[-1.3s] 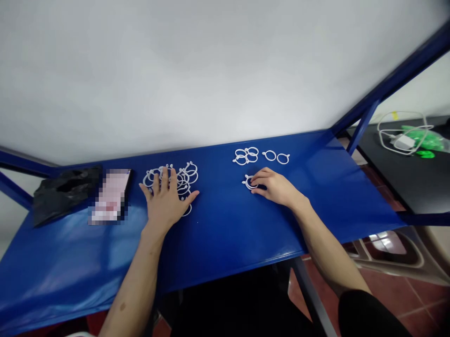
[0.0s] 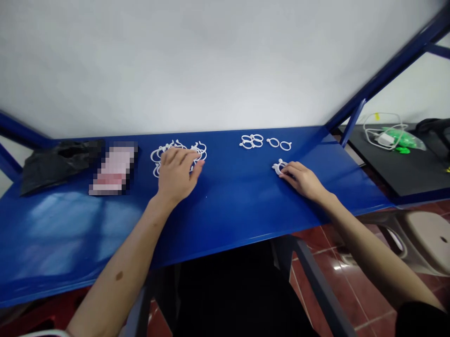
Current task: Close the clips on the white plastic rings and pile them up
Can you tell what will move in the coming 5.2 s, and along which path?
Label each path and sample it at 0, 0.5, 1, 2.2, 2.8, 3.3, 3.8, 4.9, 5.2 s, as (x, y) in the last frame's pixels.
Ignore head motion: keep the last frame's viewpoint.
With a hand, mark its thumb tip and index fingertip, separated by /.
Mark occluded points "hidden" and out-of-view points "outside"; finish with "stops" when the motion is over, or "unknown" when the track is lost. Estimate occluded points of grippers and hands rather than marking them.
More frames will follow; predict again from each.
small bunch of white plastic rings: (280, 169) (228, 173) (228, 182) (227, 170) hidden hidden hidden hidden hidden
white plastic clip ring: (285, 146) (285, 146) (285, 146) (285, 146) (285, 145) (281, 139) (274, 141) (256, 135) (226, 171)
white plastic clip ring: (274, 142) (274, 142) (274, 142) (274, 142) (274, 142) (274, 142) (274, 143) (256, 136) (226, 172)
white plastic clip ring: (257, 138) (257, 138) (257, 138) (257, 138) (257, 138) (257, 138) (257, 138) (256, 137) (226, 173)
left hand: (201, 162)/(200, 158) (226, 183)/(227, 188) (222, 187)/(221, 197) (225, 180)/(223, 185) (195, 161)/(195, 157) (194, 159)/(192, 161) (197, 162)/(196, 163) (204, 167)/(205, 168) (216, 177)/(220, 175)
right hand: (281, 176)/(279, 176) (225, 184)/(229, 183) (230, 193)/(231, 189) (231, 178)/(232, 182) (279, 144)/(281, 144) (278, 142)/(277, 142) (275, 145)/(271, 147) (254, 139)/(255, 141) (226, 177)/(229, 178)

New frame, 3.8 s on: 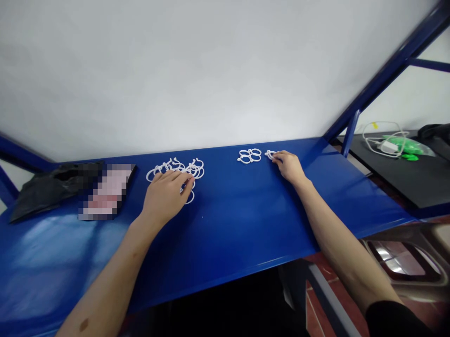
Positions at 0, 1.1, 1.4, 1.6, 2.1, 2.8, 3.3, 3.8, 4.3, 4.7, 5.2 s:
white plastic clip ring: (273, 154) (253, 149) (224, 187) (221, 193) (220, 196) (223, 195) (220, 187) hidden hidden hidden hidden
white plastic clip ring: (273, 156) (253, 150) (223, 188) (221, 194) (220, 196) (223, 195) (220, 188) hidden hidden hidden hidden
white plastic clip ring: (256, 152) (253, 151) (224, 189) (221, 195) (220, 198) (223, 197) (220, 189) hidden hidden hidden hidden
left hand: (193, 179)/(192, 180) (200, 184)/(202, 185) (212, 194)/(216, 192) (218, 202)/(216, 209) (217, 204)/(217, 212) (225, 205)/(219, 213) (221, 197)/(221, 199) (181, 169)/(185, 167) (187, 173)/(185, 166) (193, 177)/(189, 168) (180, 167)/(180, 165)
right hand: (274, 158)/(270, 160) (252, 154)/(253, 155) (223, 194)/(227, 194) (218, 203)/(224, 206) (227, 209)/(227, 202) (228, 204)/(231, 207) (229, 196)/(224, 196) (237, 178)/(234, 171) (254, 165)/(254, 164) (253, 154)/(251, 155) (248, 158)/(248, 159)

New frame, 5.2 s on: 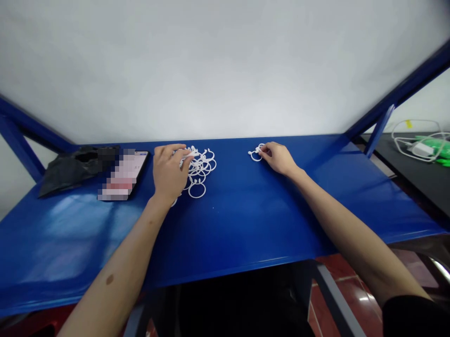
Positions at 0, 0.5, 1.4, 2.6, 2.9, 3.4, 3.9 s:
white plastic clip ring: (262, 148) (255, 155) (237, 174) (235, 175) (235, 179) (231, 180) (229, 182)
white plastic clip ring: (261, 149) (255, 156) (237, 176) (234, 183) (234, 184) (230, 183) (229, 183)
white plastic clip ring: (256, 156) (255, 158) (239, 177) (228, 183) (226, 184) (228, 183) (230, 184)
left hand: (193, 156)/(193, 154) (191, 156)/(194, 156) (234, 192)/(241, 187) (225, 191)/(224, 183) (222, 192)/(219, 184) (221, 189)/(219, 182) (222, 188)/(223, 179)
right hand: (261, 151)/(261, 153) (252, 159)/(255, 160) (240, 173)/(239, 182) (236, 182)/(236, 183) (233, 187)/(236, 187) (233, 187)/(234, 188) (231, 188)/(232, 190)

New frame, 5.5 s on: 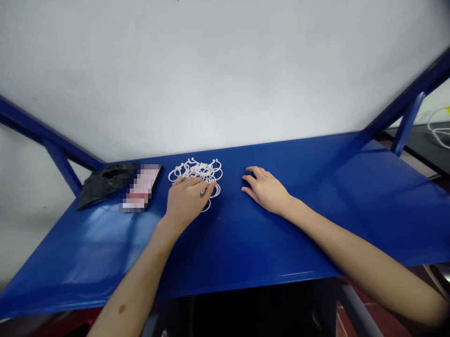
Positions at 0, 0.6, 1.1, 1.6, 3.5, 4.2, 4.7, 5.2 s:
left hand: (215, 183)/(208, 192) (217, 184)/(205, 164) (223, 188)/(215, 163) (211, 190)/(213, 168) (184, 195)/(181, 173) (188, 178)/(184, 167) (206, 187)/(201, 171) (202, 182)/(201, 182)

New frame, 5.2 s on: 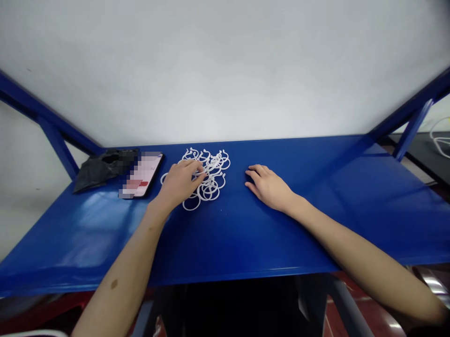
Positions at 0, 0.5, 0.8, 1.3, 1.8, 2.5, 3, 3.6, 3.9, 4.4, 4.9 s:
white plastic clip ring: hidden hidden (222, 178) (237, 180) (236, 181) (236, 188) (276, 175) stops
white plastic clip ring: hidden hidden hidden hidden hidden hidden hidden (238, 178) (242, 182) (244, 192) (243, 188)
left hand: (205, 174)/(203, 174) (211, 173)/(207, 168) (227, 184)/(224, 177) (233, 182)/(231, 174) (231, 181)/(235, 180) (232, 186)/(235, 191) (213, 172)/(213, 173) (238, 194)/(240, 194) (230, 185)/(237, 183) (223, 179)/(228, 181) (234, 184)/(234, 184)
right hand: (247, 183)/(245, 174) (247, 183)/(245, 174) (240, 183)/(237, 175) (245, 184)/(243, 179) (240, 183)/(238, 182) (240, 190)/(239, 192) (280, 167)/(278, 167) (241, 185)/(241, 182) (247, 180)/(242, 174) (247, 184)/(239, 183) (247, 183)/(243, 181)

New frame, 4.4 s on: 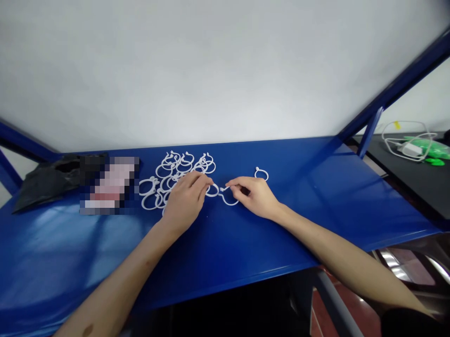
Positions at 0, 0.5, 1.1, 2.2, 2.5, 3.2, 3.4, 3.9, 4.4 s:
white plastic clip ring: (230, 196) (229, 192) (225, 196) (263, 176) stops
white plastic clip ring: (212, 190) (211, 190) (211, 190) (230, 189) (225, 194) (226, 197) (241, 170) (256, 164) hidden
left hand: (208, 184)/(213, 185) (219, 188)/(220, 188) (217, 191)/(220, 195) (219, 195)/(224, 195) (221, 191)/(224, 191) (222, 196)/(226, 199) (210, 183)/(212, 174) (196, 180)/(198, 179) (193, 175)/(194, 175)
right hand: (233, 187)/(225, 186) (233, 186)/(229, 185) (229, 200)/(221, 199) (233, 183)/(234, 179) (228, 193)/(229, 190) (229, 199)/(227, 200) (244, 172)/(240, 170) (259, 165)/(254, 165) (248, 171)/(240, 166)

